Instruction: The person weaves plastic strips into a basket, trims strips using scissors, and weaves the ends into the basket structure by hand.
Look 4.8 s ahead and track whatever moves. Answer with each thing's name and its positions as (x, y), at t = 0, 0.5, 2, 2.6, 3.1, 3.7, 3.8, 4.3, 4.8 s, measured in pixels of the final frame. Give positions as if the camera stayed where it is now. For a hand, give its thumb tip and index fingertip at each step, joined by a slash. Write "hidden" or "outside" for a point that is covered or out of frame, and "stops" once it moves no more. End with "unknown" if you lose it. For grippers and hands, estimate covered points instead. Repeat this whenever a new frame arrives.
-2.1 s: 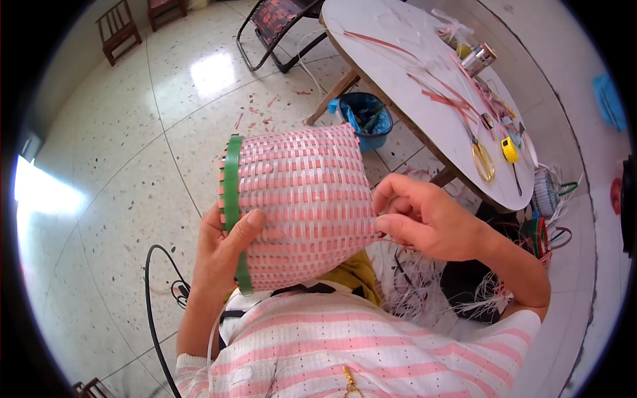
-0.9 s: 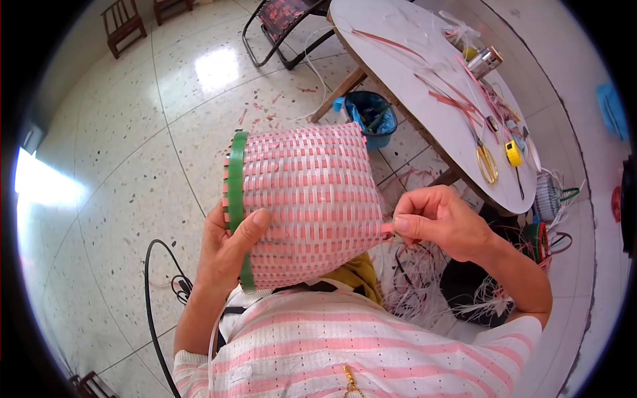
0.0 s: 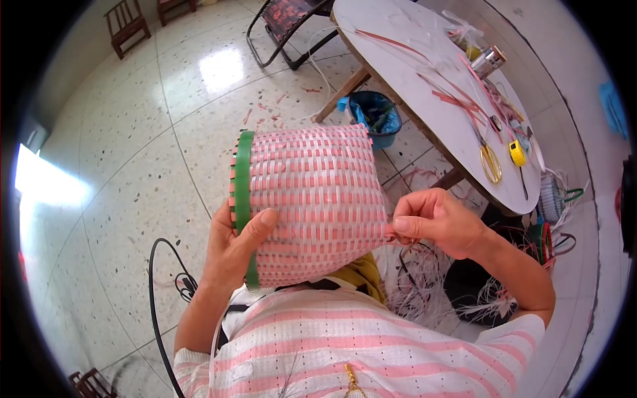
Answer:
pink and white woven basket with green rim: (309, 205) (308, 205) (313, 207) (313, 207) (313, 207) (296, 197) stops
pink plastic weaving strip: (391, 232) (390, 232) (394, 240) (396, 246) (394, 245) (383, 212) (383, 214) (381, 214) (391, 214)
left hand: (269, 212)/(267, 198) (269, 214)/(266, 199) (275, 216)/(274, 203) (275, 213)/(274, 197) (276, 216)/(274, 200) (250, 185)/(254, 173) (251, 188)/(256, 174) (254, 191)/(256, 176) (262, 195)/(262, 177)
right hand: (396, 227)/(399, 234) (396, 228)/(399, 232) (397, 230)/(400, 237) (390, 232)/(399, 239) (392, 234)/(397, 239) (393, 234)/(386, 203) (392, 232)/(386, 205) (387, 229)/(383, 203) (395, 224)/(394, 199)

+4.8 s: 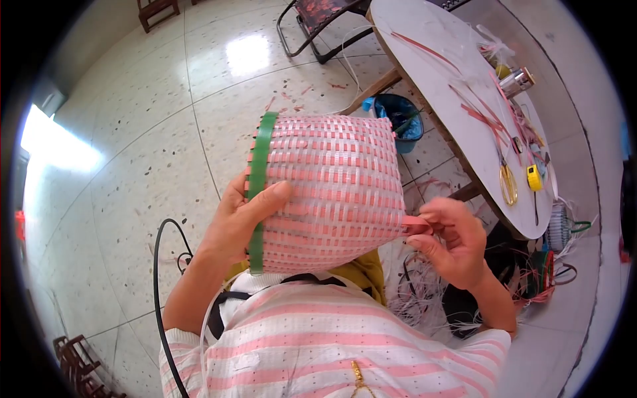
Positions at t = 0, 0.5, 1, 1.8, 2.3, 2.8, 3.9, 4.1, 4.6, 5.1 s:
pink plastic weaving strip: (414, 222) (411, 224) (409, 217) (412, 211) (416, 229) (405, 245) (396, 250) (398, 248) (404, 245) (404, 249)
left hand: (287, 186)/(287, 167) (280, 204)/(276, 177) (296, 214)/(286, 175) (305, 214)/(301, 180) (307, 217)/(297, 168) (310, 243)/(271, 159) (310, 245)/(298, 181) (309, 243)/(297, 180) (314, 244)/(302, 186) (304, 244)/(276, 179)
right hand: (417, 233)/(420, 208) (416, 242)/(419, 232) (412, 235)/(409, 227) (409, 230)/(412, 223) (415, 243)/(421, 239) (404, 262)/(410, 256) (391, 266)/(397, 255) (394, 264)/(403, 252) (402, 264)/(407, 255) (400, 264)/(409, 254)

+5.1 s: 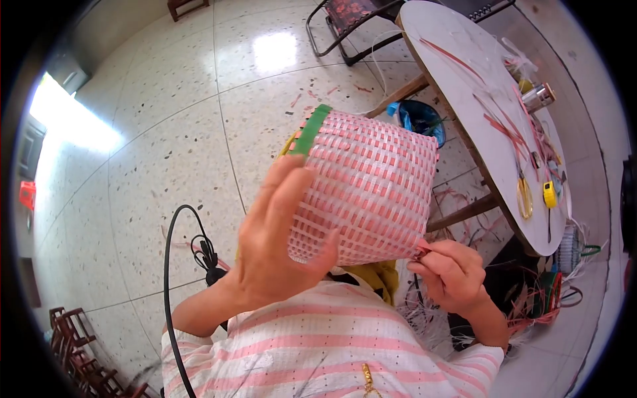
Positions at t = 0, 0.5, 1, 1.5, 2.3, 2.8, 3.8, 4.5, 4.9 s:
pink and white woven basket with green rim: (361, 186) (361, 191) (364, 198) (361, 197) (363, 193) (351, 186) (348, 186) (347, 188) (341, 190)
pink plastic weaving strip: (422, 246) (425, 253) (420, 271) (419, 264) (424, 251) (424, 237) (422, 244) (419, 253) (419, 250)
left hand: (325, 230)/(307, 160) (312, 206)/(310, 182) (326, 222)/(327, 209) (330, 223)/(333, 205) (330, 207)/(329, 199) (312, 187)/(320, 182) (320, 226)/(305, 159) (317, 226)/(305, 157) (312, 227)/(284, 172)
right hand: (417, 261)/(426, 250) (438, 256)/(432, 252) (430, 271)/(430, 275) (422, 259)/(426, 261) (427, 241)/(429, 241) (421, 251)/(431, 232) (414, 256)/(430, 237) (412, 266)/(424, 248) (413, 261)/(423, 241)

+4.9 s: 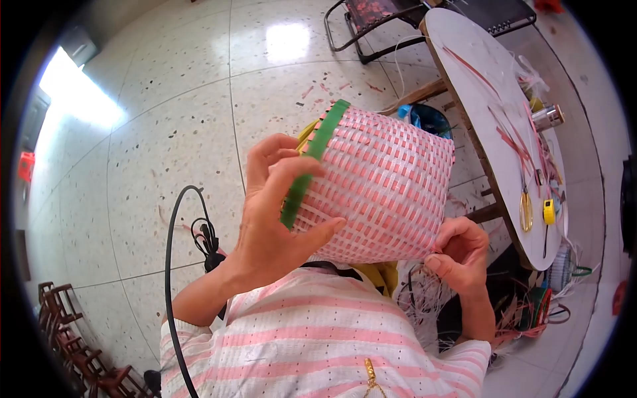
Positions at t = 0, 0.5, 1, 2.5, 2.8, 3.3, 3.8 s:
pink and white woven basket with green rim: (369, 184) (375, 186) (376, 182) (380, 184) stops
pink plastic weaving strip: (435, 250) (434, 250) (418, 256) (433, 251) (432, 246) (436, 241) (438, 244)
left hand: (335, 219)/(317, 159) (334, 225)/(337, 201) (331, 219)/(333, 196) (342, 201)/(328, 152) (343, 195)/(331, 147) (346, 194)/(334, 148) (350, 192)/(337, 146)
right hand: (429, 260)/(440, 241) (433, 259)/(437, 239) (418, 267)/(422, 248) (429, 262)/(441, 242) (426, 259)/(438, 241) (423, 257)/(441, 236) (430, 259)/(442, 242)

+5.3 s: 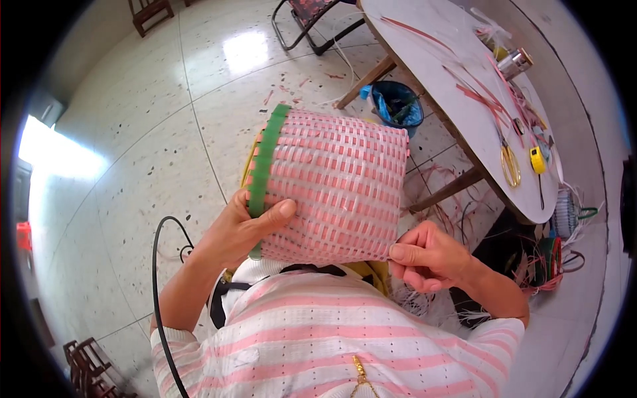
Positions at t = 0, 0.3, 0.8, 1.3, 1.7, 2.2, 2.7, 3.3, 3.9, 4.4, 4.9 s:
pink and white woven basket with green rim: (327, 186) (332, 178) (336, 175) (331, 180) (330, 183) (328, 183) (316, 181) (310, 180) (310, 177) (295, 119) (307, 164)
pink plastic weaving strip: (391, 251) (403, 232) (405, 227) hidden hidden hidden (401, 194) (399, 203) (393, 205) (369, 192) hidden
left hand: (289, 203)/(298, 201) (290, 190)/(299, 190) (298, 194)/(308, 190) (307, 192)/(321, 190) (310, 189)/(322, 192) (302, 182)/(316, 185) (268, 169)/(280, 169) (272, 175)/(281, 169) (265, 169)/(276, 167) (242, 160)/(256, 151) (244, 164)/(264, 145)
right hand: (394, 251)/(402, 278) (404, 225)/(407, 246) (404, 226)/(411, 237) (357, 217)/(354, 201) (353, 212)/(352, 200) (355, 214)/(355, 200) (399, 209)/(404, 178) (398, 217)/(403, 205) (434, 201)/(431, 198) (421, 174)/(405, 160) (369, 221)/(386, 177)

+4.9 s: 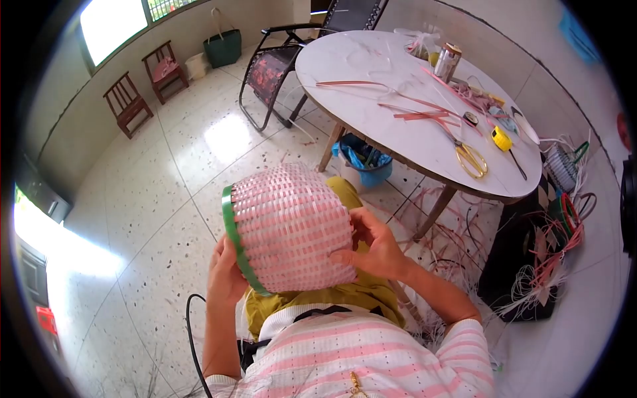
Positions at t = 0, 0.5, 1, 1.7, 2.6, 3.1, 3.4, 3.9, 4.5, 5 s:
pink and white woven basket with green rim: (289, 230) (292, 243) (310, 247) (323, 252) stops
gold-handled scissors: (463, 150) (463, 150) (463, 150) (463, 150) (464, 150) (437, 163) (430, 133) (398, 131) (414, 134) (467, 114)
short pink plastic strip: (420, 115) (420, 115) (411, 118) (394, 181) (307, 145) (322, 159) (346, 181) (342, 138) (369, 118) (387, 105)
left hand: (235, 240)/(246, 224) (246, 252)/(258, 242) (269, 261)/(273, 243) (350, 202)/(353, 172) (311, 96)/(324, 92) (337, 104)/(347, 112) (381, 132)/(380, 141) (345, 94)/(347, 103) (357, 91)/(357, 95) (358, 96)/(358, 97)
right hand: (335, 258)/(340, 221) (410, 155)/(412, 152) (408, 131)/(410, 128) (393, 187)/(383, 177) (479, 163)/(476, 151) (449, 154)/(431, 184) (414, 144)/(417, 147) (399, 141)/(409, 134) (417, 147)/(423, 143) (465, 118)/(469, 119)

